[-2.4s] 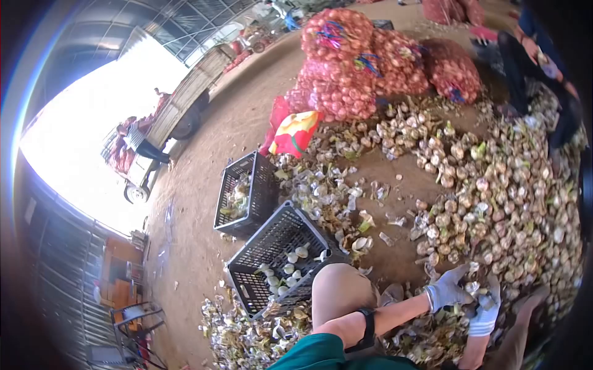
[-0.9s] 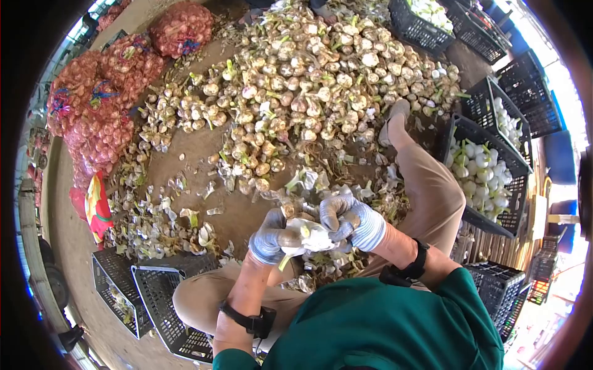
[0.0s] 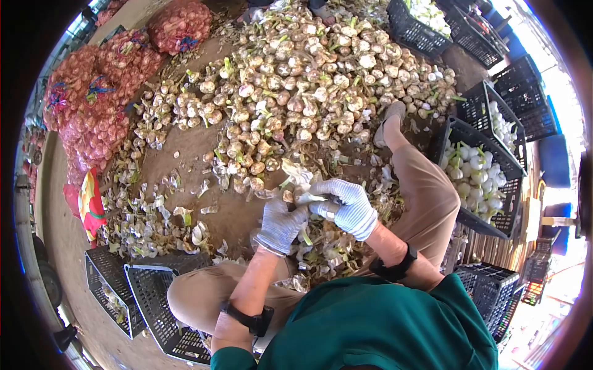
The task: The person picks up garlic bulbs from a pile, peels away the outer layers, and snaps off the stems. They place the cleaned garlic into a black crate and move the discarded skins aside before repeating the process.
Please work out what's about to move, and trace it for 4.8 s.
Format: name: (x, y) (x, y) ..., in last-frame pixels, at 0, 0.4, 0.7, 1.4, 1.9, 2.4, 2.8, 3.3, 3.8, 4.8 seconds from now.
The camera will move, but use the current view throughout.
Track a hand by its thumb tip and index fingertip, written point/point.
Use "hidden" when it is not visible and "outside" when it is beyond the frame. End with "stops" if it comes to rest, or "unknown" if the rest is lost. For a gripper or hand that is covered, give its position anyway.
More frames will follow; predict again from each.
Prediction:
garlic bulb: (296, 196) (302, 180) (309, 188) (333, 187) (320, 204) hidden hidden hidden hidden hidden
garlic bulb: hidden hidden hidden hidden hidden hidden (288, 138) (288, 169) (295, 188) (289, 185)
left hand: (311, 207)/(305, 188) (305, 196)/(299, 187) (300, 198)/(301, 197) (324, 201)/(323, 177) (292, 171)/(296, 172) (332, 216)/(320, 221) (319, 213)/(311, 210) (295, 186)/(273, 165) (296, 200)/(291, 173) (280, 195)/(284, 168)
right hand: (316, 208)/(316, 189) (320, 200)/(315, 192) (323, 204)/(321, 198) (350, 175)/(351, 171) (326, 210)/(317, 198) (489, 103)/(486, 97) (301, 149)/(291, 139) (298, 149)/(296, 147) (304, 164)/(302, 155) (317, 194)/(313, 182)

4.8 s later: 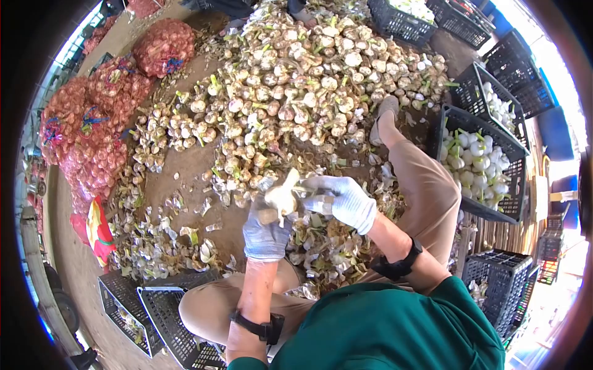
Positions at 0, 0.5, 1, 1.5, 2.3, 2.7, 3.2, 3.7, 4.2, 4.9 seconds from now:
garlic bulb: (281, 199) (284, 202) (291, 216) (294, 197) (313, 198) (300, 202) (291, 197) (289, 211) (303, 205) (388, 145)
left hand: (272, 210)/(274, 183) (272, 206)/(279, 183) (282, 224)/(294, 198) (303, 208)/(288, 182) (316, 216)/(296, 182) (312, 215)/(296, 187) (280, 197)/(294, 185) (270, 197)/(292, 195) (279, 197)/(276, 182) (316, 234)/(323, 225)
right hand: (310, 204)/(305, 193) (304, 195)/(302, 192) (313, 190)/(308, 185) (317, 203)/(314, 177) (324, 185)/(322, 184) (314, 187)/(314, 169) (314, 194)/(311, 170) (310, 200)/(296, 182) (316, 191)/(311, 187) (406, 148)/(390, 142)

